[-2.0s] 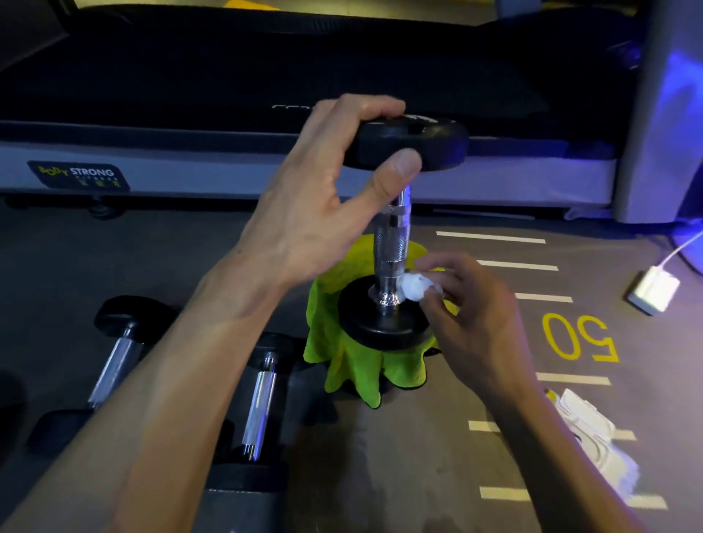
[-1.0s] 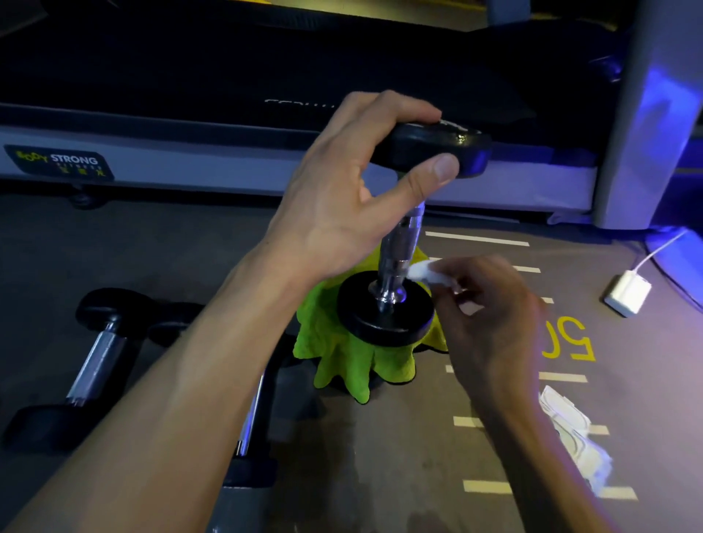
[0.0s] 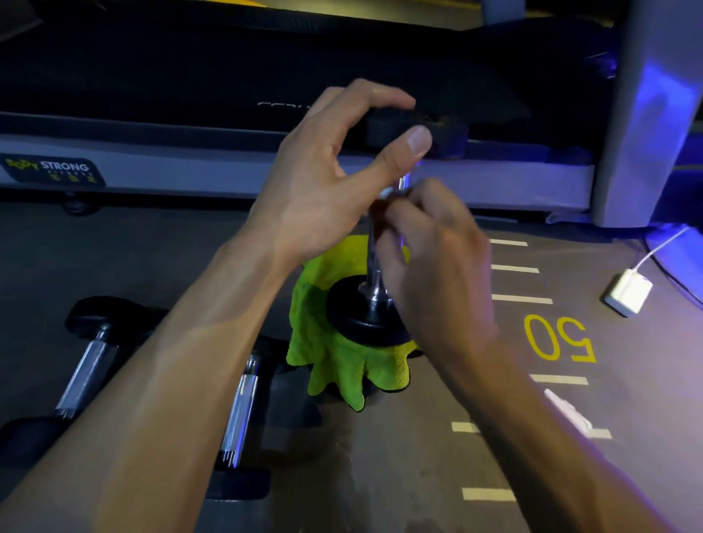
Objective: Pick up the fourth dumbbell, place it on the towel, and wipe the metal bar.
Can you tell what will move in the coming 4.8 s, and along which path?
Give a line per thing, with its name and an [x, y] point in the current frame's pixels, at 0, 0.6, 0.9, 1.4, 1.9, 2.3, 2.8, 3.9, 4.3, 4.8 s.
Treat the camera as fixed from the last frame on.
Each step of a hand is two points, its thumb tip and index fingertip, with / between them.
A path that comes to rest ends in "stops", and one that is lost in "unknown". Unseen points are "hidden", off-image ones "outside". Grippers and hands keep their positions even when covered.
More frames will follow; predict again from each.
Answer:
white wet wipe: [391, 196] [400, 186] [406, 179] [401, 182] [391, 156] [420, 175] [383, 249] [391, 182] [390, 204] [375, 257]
left hand: [414, 126]/[413, 108] [379, 92]/[414, 100] [371, 92]/[406, 99] [375, 92]/[409, 100] [387, 85]/[419, 95] [388, 89]/[416, 97] [379, 90]/[408, 97] [372, 92]/[402, 96] [377, 97]/[407, 97] [382, 95]/[408, 94]
right hand: [392, 229]/[384, 219] [402, 215]/[391, 198] [393, 214]/[408, 172] [405, 207]/[400, 172] [369, 228]/[367, 177] [423, 192]/[421, 183] [378, 263]/[377, 262] [381, 222]/[398, 174] [383, 223]/[384, 196] [378, 280]/[362, 261]

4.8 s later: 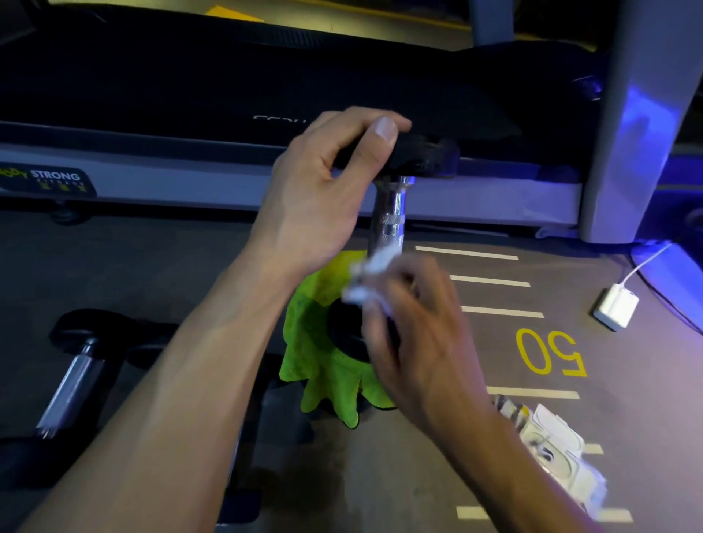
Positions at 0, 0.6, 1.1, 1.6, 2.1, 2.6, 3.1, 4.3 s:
black dumbbell with chrome handle: [387, 243] [392, 247] [388, 250] [384, 253] [380, 252] [377, 257] [368, 251] [371, 259]
white wet wipe: [372, 276] [368, 296] [376, 310] [402, 299] [379, 311] [388, 320] [383, 316] [385, 330]
left hand: [381, 120]/[407, 119] [392, 127]/[418, 126] [386, 129]/[413, 129] [377, 135]/[409, 139] [398, 142]/[400, 139] [427, 168]/[398, 150] [392, 150]/[383, 143] [399, 162]/[385, 149]
right hand: [376, 299]/[359, 280] [354, 325]/[353, 311] [392, 324]/[369, 314] [417, 308]/[389, 313] [387, 316]/[388, 313] [386, 314]/[396, 328] [371, 308]/[378, 302] [371, 317]/[387, 338]

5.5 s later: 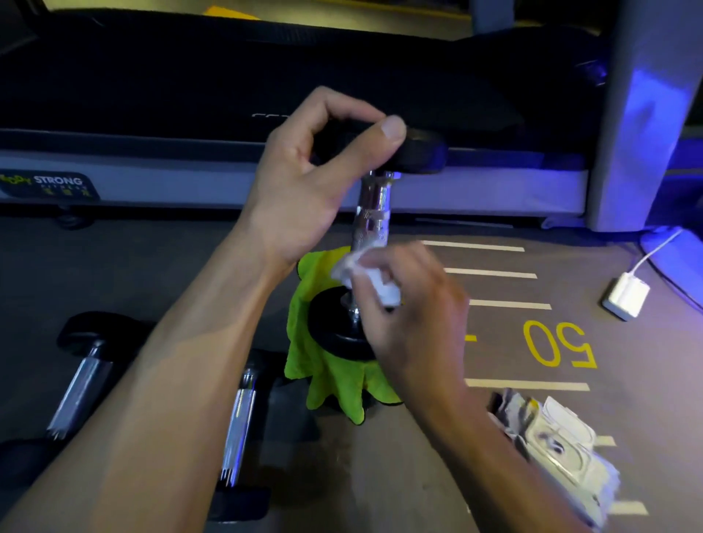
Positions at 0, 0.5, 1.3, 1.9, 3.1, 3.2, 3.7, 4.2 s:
black dumbbell with chrome handle: [371, 236] [366, 232] [362, 234] [367, 233] [364, 242] [362, 241] [365, 244] [365, 257]
white wet wipe: [367, 275] [387, 200] [379, 198] [372, 227] [371, 240] [360, 296] [368, 308] [368, 326]
left hand: [391, 131]/[381, 131] [386, 121]/[376, 126] [375, 129]/[366, 129] [383, 129]/[372, 128] [378, 146]/[368, 136] [376, 146]/[367, 137] [384, 149]/[369, 137] [383, 165]/[368, 143]
right hand: [361, 270]/[365, 265] [377, 177]/[386, 186] [392, 193]/[398, 178] [371, 209]/[359, 201] [380, 231]/[384, 237] [367, 285]/[373, 292] [367, 303]/[377, 309] [363, 320]/[375, 325]

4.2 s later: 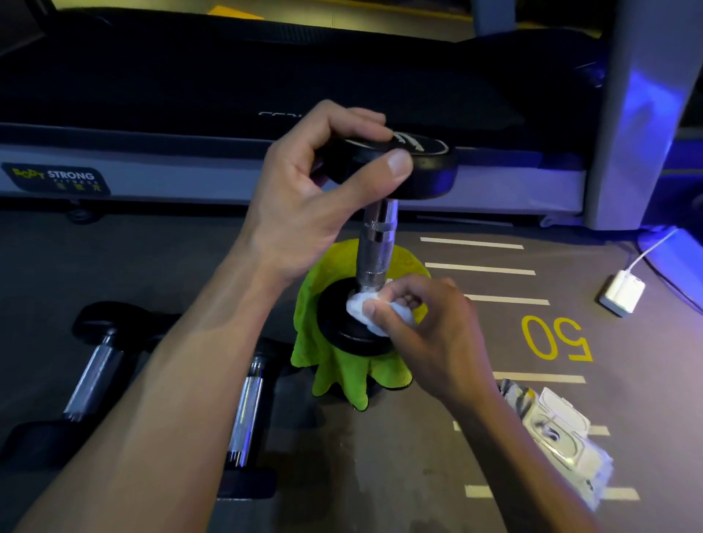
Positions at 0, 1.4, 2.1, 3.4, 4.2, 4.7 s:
black dumbbell with chrome handle: [376, 242] [369, 231] [375, 231] [369, 220] stops
white wet wipe: [376, 310] [379, 249] [364, 290] [350, 196] [385, 194] [380, 236]
left hand: [394, 157]/[380, 138] [368, 129]/[378, 121] [382, 132]/[390, 122] [369, 118]/[377, 114] [364, 124]/[373, 119] [387, 131]/[379, 121]
right hand: [371, 304]/[383, 309] [374, 228]/[384, 232] [361, 263]/[377, 269] [386, 182]/[359, 185] [387, 203]/[370, 219] [374, 264]/[369, 234]

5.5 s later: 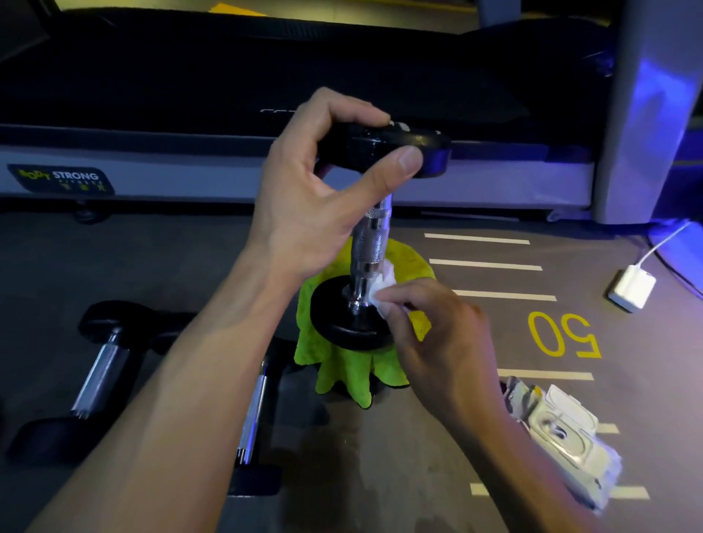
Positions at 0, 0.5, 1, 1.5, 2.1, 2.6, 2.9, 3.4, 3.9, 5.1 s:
black dumbbell with chrome handle: [370, 234] [369, 239] [365, 238] [358, 227] [351, 223] [359, 228] [361, 226] [362, 227] [365, 230] [367, 230]
white wet wipe: [381, 285] [364, 292] [361, 291] [425, 248] [341, 294] [394, 275] [399, 273] [386, 283] [401, 270] [436, 233]
left hand: [412, 151]/[382, 122] [396, 167]/[375, 134] [394, 168]/[372, 135] [367, 142]/[350, 119] [358, 134]/[342, 116] [377, 142]/[357, 115] [380, 144]/[361, 118] [382, 141]/[363, 115] [391, 146]/[372, 119] [393, 153]/[373, 123]
right hand: [389, 303]/[378, 301] [361, 316]/[340, 314] [360, 305]/[345, 306] [439, 260]/[438, 259] [350, 280]/[340, 279] [413, 204]/[403, 252] [397, 255]/[404, 248] [393, 248]/[408, 235] [424, 266]/[416, 266] [455, 169]/[457, 200]

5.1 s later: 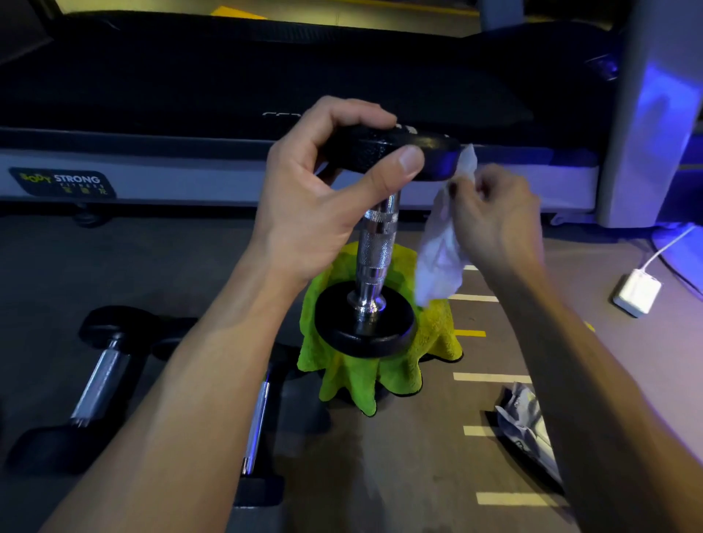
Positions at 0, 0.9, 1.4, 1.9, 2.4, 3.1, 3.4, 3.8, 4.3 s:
black dumbbell with chrome handle: [377, 238] [376, 240] [378, 242] [380, 247] [383, 247] [381, 242] [379, 238] [379, 236] [364, 229]
white wet wipe: [444, 240] [397, 313] [358, 312] [381, 311] [383, 308] [359, 297] [373, 263] [365, 251] [355, 226]
left hand: [403, 160]/[383, 130] [407, 166]/[386, 136] [408, 165]/[386, 134] [418, 171]/[390, 137] [422, 170]/[397, 138] [417, 164]/[394, 135] [409, 155]/[385, 128] [407, 154]/[383, 124] [371, 142]/[356, 118]
right hand: [464, 175]/[465, 206] [418, 291]/[391, 309] [359, 305]/[351, 285] [379, 318]/[358, 286] [377, 310]/[357, 278] [348, 265]/[353, 238] [366, 244]/[348, 240] [376, 194]/[344, 240] [370, 188]/[343, 206]

